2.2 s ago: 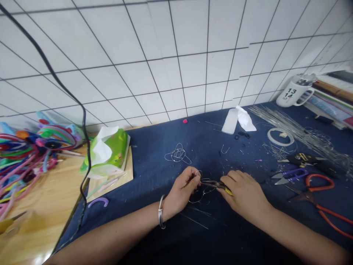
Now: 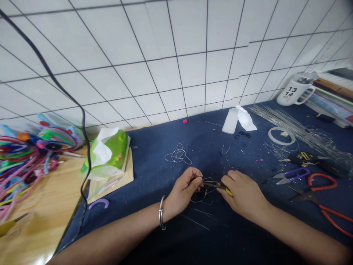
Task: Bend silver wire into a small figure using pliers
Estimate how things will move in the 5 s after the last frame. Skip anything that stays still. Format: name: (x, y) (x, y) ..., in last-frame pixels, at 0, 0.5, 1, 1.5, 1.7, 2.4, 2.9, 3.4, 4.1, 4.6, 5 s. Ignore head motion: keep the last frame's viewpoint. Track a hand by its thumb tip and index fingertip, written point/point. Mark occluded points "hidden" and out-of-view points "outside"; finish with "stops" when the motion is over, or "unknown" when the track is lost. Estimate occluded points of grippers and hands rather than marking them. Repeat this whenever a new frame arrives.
yellow-handled pliers: (218, 185) (219, 185) (221, 184) (220, 184) (222, 179) (240, 158) (238, 156) (240, 146) (239, 144) (220, 181) (220, 180)
round silver wire figure: (201, 191) (202, 192) (205, 194) (205, 196) (204, 196) (201, 188) (200, 182) (200, 183) (199, 183) (197, 189) (198, 192)
small U-shaped silver wire piece: (225, 150) (225, 150) (225, 150) (225, 150) (225, 150) (225, 150) (225, 150) (225, 150) (225, 143) (193, 177) (195, 180)
left hand: (201, 177)/(202, 180) (201, 178)/(203, 180) (203, 183)/(209, 178) (204, 180)/(204, 186) (201, 178)/(204, 183) (197, 172)/(196, 177) (195, 172)/(194, 169) (195, 172)/(195, 170) (196, 173)/(195, 169) (197, 176)/(197, 176) (198, 178)/(199, 179)
right hand: (222, 188)/(227, 188) (224, 189)/(227, 190) (226, 187)/(229, 187) (228, 183)/(228, 183) (228, 181)/(229, 177) (246, 161)/(249, 159) (243, 158)/(245, 155) (245, 147)/(246, 145) (244, 147)/(248, 146) (227, 185)/(226, 183) (224, 184)/(226, 183)

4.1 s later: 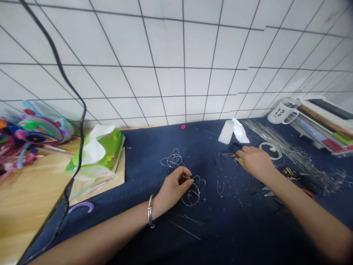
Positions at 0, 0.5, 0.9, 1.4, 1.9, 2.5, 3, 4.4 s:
yellow-handled pliers: (233, 155) (214, 190) stops
round silver wire figure: (194, 191) (192, 197) (193, 200) (195, 202) (196, 204) (197, 202) (197, 202) (200, 201)
small U-shaped silver wire piece: (223, 155) (195, 185) (196, 187) (198, 188) (198, 189) hidden hidden hidden
left hand: (191, 180)/(191, 177) (193, 184)/(193, 184) (194, 186)/(194, 187) (194, 186)/(194, 189) (193, 186)/(195, 190) (195, 193)/(196, 190) (193, 193)/(195, 189) (196, 193)/(195, 190)
right hand: (238, 159)/(241, 158) (220, 194)/(220, 193) (218, 194)/(219, 192) (216, 192)/(217, 191) (218, 191)/(216, 186) (221, 190)/(220, 185) stops

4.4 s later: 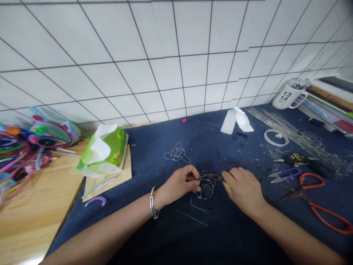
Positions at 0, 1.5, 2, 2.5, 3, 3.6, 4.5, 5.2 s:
right hand: (226, 180)/(224, 176) (226, 181)/(223, 177) (225, 182)/(222, 179) (223, 184)/(222, 182) (223, 183)/(222, 181) (224, 182)/(224, 182) (222, 184)/(221, 184) (221, 185)/(221, 185)

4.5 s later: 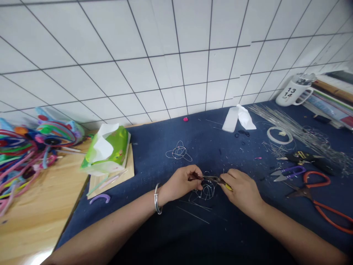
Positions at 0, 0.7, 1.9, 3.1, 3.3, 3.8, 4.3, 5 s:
left hand: (201, 183)/(203, 179) (201, 183)/(204, 180) (201, 179)/(203, 175) stops
right hand: (223, 183)/(223, 182) (222, 184)/(222, 183) (225, 179)/(224, 179) (226, 182)/(222, 178) (226, 181)/(221, 175) (227, 182)/(221, 176) (228, 182)/(221, 176) (230, 176)/(224, 173)

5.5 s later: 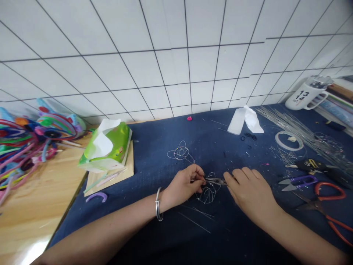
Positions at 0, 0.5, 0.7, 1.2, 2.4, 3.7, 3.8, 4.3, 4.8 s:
right hand: (233, 183)/(226, 176) (236, 186)/(228, 179) (234, 184)/(226, 178) (232, 184)/(224, 177) (227, 186)/(229, 188) (233, 185)/(229, 182) (233, 185)/(229, 182) (231, 185)/(229, 186) (226, 188)/(229, 188)

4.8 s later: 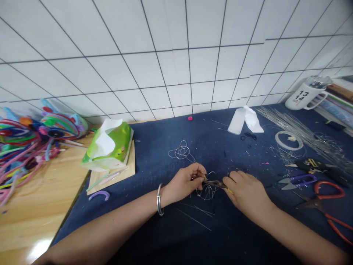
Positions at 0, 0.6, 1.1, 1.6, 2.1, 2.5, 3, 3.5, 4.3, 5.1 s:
yellow-handled pliers: (219, 184) (221, 181) (221, 182) (221, 181) (220, 183) (226, 176) (212, 177) (219, 166) (221, 167) (221, 169)
left hand: (204, 179)/(207, 176) (204, 179)/(207, 174) (204, 180)/(207, 176) (203, 180)/(208, 176) (201, 180)/(209, 176) (204, 180)/(209, 176) (203, 181)/(209, 178) (204, 180)/(210, 177) (203, 182)/(210, 184) (204, 183)/(208, 187)
right hand: (227, 186)/(229, 187) (232, 183)/(229, 181) (230, 183)/(229, 183) (230, 184)/(229, 183) (233, 185)/(228, 180) (226, 181)/(225, 175) (217, 180)/(214, 178) (216, 171)/(217, 175) (218, 173)/(217, 176) (218, 174)/(216, 175)

